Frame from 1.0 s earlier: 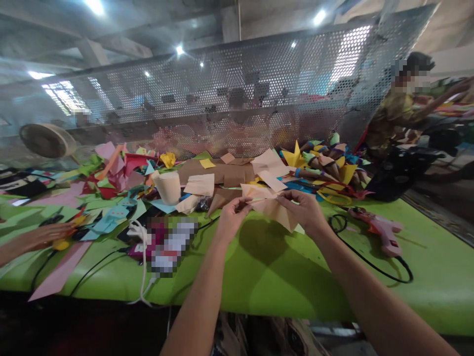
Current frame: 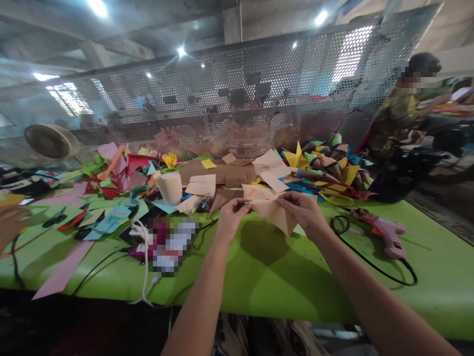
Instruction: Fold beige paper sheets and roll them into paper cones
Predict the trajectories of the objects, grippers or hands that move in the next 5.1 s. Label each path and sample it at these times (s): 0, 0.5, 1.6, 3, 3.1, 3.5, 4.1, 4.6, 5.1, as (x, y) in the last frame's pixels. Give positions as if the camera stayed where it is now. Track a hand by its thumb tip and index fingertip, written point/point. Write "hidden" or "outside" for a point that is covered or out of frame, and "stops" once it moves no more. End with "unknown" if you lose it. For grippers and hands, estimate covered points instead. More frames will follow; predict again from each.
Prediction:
beige paper sheet: (273, 211) (273, 212) (271, 221) (269, 218) (269, 219) (269, 217) (267, 211) (269, 217) (264, 207)
left hand: (253, 203)/(250, 202) (253, 206)/(254, 209) (263, 214)/(266, 215) (256, 208)/(259, 206) (259, 211)/(261, 211) (258, 210)/(260, 214) (254, 206)/(254, 210) (258, 209)/(259, 212) (249, 203)/(251, 207)
right hand: (277, 200)/(278, 202) (277, 201)/(279, 204) (267, 210)/(268, 212) (272, 206)/(274, 208) (269, 208)/(270, 209) (273, 203)/(267, 201) (281, 200)/(277, 197) (270, 207)/(271, 207) (269, 207)/(271, 206)

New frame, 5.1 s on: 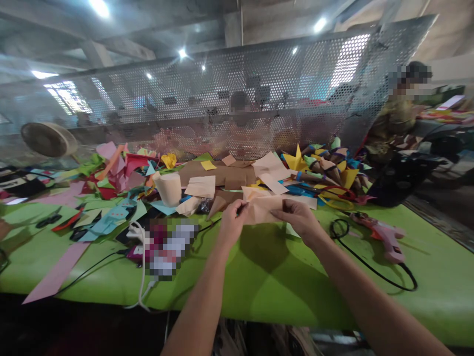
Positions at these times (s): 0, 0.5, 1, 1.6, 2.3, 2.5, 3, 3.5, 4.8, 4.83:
beige paper sheet: (264, 210) (262, 212) (273, 224) (271, 224) (271, 215) (264, 214) (258, 212) (261, 216) (262, 220) (262, 220)
left hand: (250, 205)/(251, 209) (250, 205)/(253, 212) (263, 212)/(267, 219) (267, 212)/(265, 220) (256, 207)/(258, 212) (252, 205)/(255, 207) (250, 203)/(249, 199) (252, 204)/(252, 202) (252, 204)/(250, 207) (252, 204)/(250, 207)
right hand: (269, 210)/(271, 208) (275, 209)/(270, 190) (274, 213)/(266, 208) (272, 214)/(263, 210) (275, 215)/(265, 203) (274, 210)/(273, 207) (271, 211)/(272, 207) (278, 205)/(279, 203) (281, 202)/(281, 200) (282, 201)/(282, 199)

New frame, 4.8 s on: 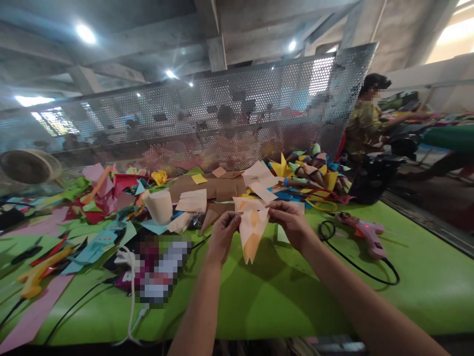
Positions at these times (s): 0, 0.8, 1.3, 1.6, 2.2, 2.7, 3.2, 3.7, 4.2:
beige paper sheet: (252, 230) (255, 233) (257, 231) (258, 229) (259, 230) (259, 230) (258, 229) (253, 220) (252, 230)
left hand: (240, 216)/(239, 218) (244, 218)/(244, 220) (247, 221)/(246, 222) (247, 221)/(246, 223) (248, 220)/(247, 223) (248, 220)/(247, 223) (247, 221)/(248, 223) (251, 221)/(248, 214) (252, 222)/(255, 219)
right hand: (268, 210)/(269, 208) (265, 211)/(268, 215) (267, 210)/(268, 212) (266, 210)/(267, 210) (267, 209)/(268, 211) (269, 206)/(266, 210) (269, 207)/(270, 208) (259, 224)/(253, 221) (254, 222)/(252, 221)

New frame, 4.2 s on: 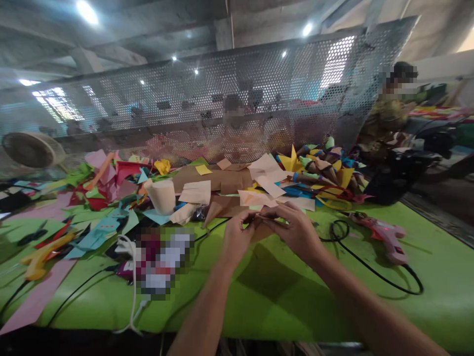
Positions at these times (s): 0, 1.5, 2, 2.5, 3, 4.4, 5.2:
beige paper sheet: (260, 226) (259, 219) (256, 220) (256, 219) (256, 218) (261, 222) (260, 216)
left hand: (260, 218)/(263, 215) (253, 213)/(250, 213) (252, 211)/(249, 213) (252, 212)/(249, 214) (250, 211)/(247, 213) (260, 224)/(261, 223) (260, 215)/(260, 215)
right hand: (264, 218)/(261, 217) (267, 216)/(267, 216) (268, 215)/(269, 216) (269, 212)/(269, 216) (269, 212)/(273, 218) (264, 218)/(264, 218) (269, 212)/(274, 213)

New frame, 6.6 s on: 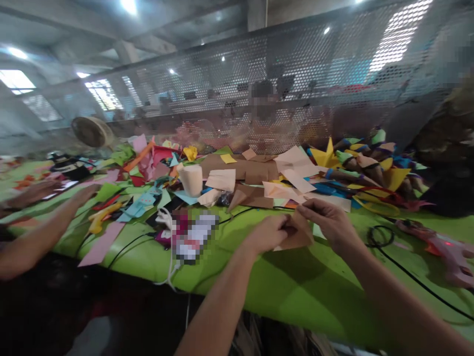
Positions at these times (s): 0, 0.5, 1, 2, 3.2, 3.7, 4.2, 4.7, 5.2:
beige paper sheet: (295, 230) (284, 213) (291, 201) (295, 197) (299, 207) (298, 214) (291, 207) (299, 198) (301, 199)
left hand: (292, 232)/(298, 231) (285, 210)/(286, 207) unknown
right hand: (297, 208)/(299, 212) (294, 212)/(297, 214) (296, 208)/(300, 211) (300, 209)/(304, 211) (301, 208)/(302, 207) (302, 212)/(297, 209) (293, 216)/(290, 213) (299, 204)/(304, 210) (300, 205)/(309, 198)

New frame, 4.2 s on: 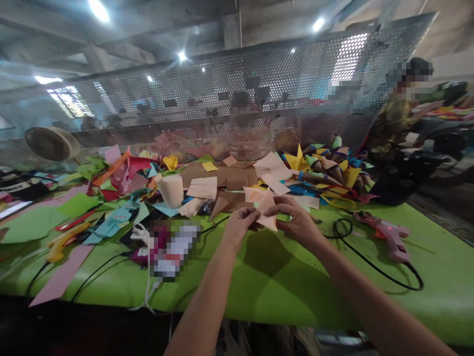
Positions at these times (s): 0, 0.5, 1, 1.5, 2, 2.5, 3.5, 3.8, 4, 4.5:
beige paper sheet: (267, 211) (273, 201) (275, 202) (280, 204) (279, 205) (277, 207) (265, 205) (262, 203) (264, 204) (271, 204)
left hand: (264, 212)/(260, 214) (269, 211)/(270, 214) (269, 213)/(268, 214) (267, 212)/(266, 213) (267, 212)/(265, 214) (268, 211)/(268, 214) (260, 208)/(257, 222) (260, 207)/(258, 221) (261, 209)/(258, 223) (264, 213)/(261, 226)
right hand: (268, 219)/(266, 216) (273, 207)/(278, 212) (273, 208)/(282, 201) (282, 201)/(285, 201) (282, 202)/(284, 202) (280, 205)/(281, 204) (269, 211)/(272, 217) (270, 210)/(272, 215) (269, 210)/(270, 217) (269, 213)/(274, 215)

